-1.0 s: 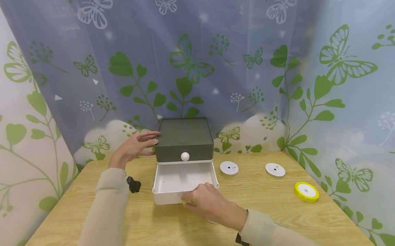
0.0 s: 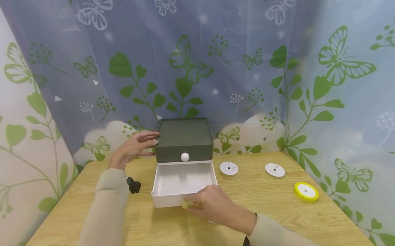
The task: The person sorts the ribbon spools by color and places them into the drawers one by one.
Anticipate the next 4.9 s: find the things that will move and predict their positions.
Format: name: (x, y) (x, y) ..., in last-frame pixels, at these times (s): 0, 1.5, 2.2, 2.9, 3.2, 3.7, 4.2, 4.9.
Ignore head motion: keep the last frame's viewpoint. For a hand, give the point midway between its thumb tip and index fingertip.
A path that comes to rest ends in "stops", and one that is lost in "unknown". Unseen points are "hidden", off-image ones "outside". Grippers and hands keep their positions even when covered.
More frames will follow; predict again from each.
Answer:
white ribbon spool: hidden (219, 209) (230, 207) (237, 185) (233, 174) (221, 168) (203, 168) (183, 173)
right hand: (187, 203) (220, 204) (224, 207) (232, 184) (230, 175) (217, 169) (200, 169) (182, 175)

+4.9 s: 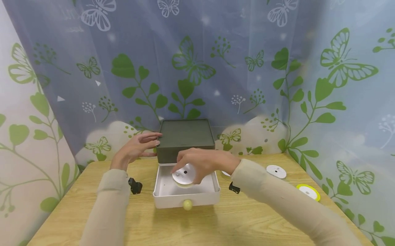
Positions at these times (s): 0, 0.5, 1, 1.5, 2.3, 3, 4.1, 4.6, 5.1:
white ribbon spool: (185, 174) (175, 180) (173, 184) (171, 187) (169, 193) stops
right hand: (184, 176) (173, 181) (171, 186) (170, 189) (169, 195) (170, 188) (207, 159) (225, 157) (228, 165)

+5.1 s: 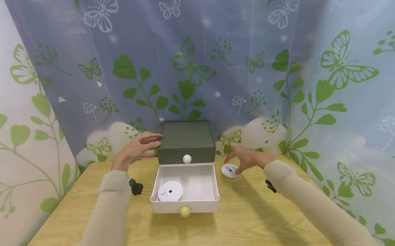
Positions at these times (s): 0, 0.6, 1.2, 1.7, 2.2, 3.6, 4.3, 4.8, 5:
white ribbon spool: (230, 172) (230, 172) (232, 171) (232, 167) (233, 158) (210, 168) (203, 176) (199, 179) (197, 180)
right hand: (228, 167) (226, 173) (229, 171) (229, 169) (229, 161) (208, 171) (202, 178) (198, 181) (197, 183)

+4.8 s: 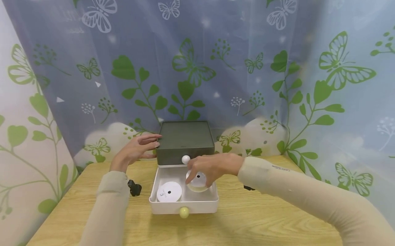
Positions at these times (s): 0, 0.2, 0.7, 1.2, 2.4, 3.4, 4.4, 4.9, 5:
white ribbon spool: (197, 180) (196, 181) (195, 182) (192, 183) (185, 180) stops
right hand: (197, 182) (196, 183) (193, 185) (191, 185) (186, 183) (208, 164) (241, 156) (255, 161) (256, 162)

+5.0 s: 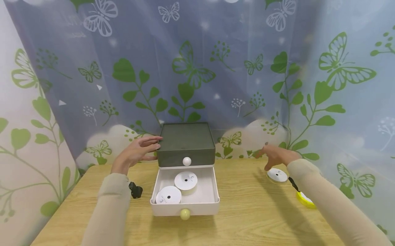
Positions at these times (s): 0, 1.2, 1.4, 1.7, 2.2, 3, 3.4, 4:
white ribbon spool: (277, 176) (274, 175) (270, 173) (262, 166) (251, 161) (234, 164) (226, 167) (210, 175)
right hand: (257, 163) (267, 176) (265, 174) (257, 168) (245, 163) (229, 168) (221, 171) (206, 181)

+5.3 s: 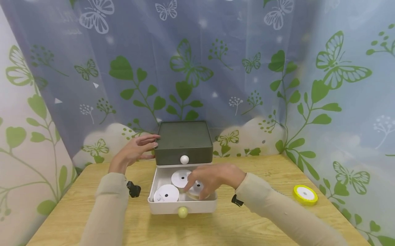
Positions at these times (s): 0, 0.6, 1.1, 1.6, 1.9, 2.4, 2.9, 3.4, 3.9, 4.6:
right hand: (193, 192) (194, 189) (192, 190) (191, 191) (192, 192) (191, 189) (184, 180) (181, 197) (184, 209) (184, 210)

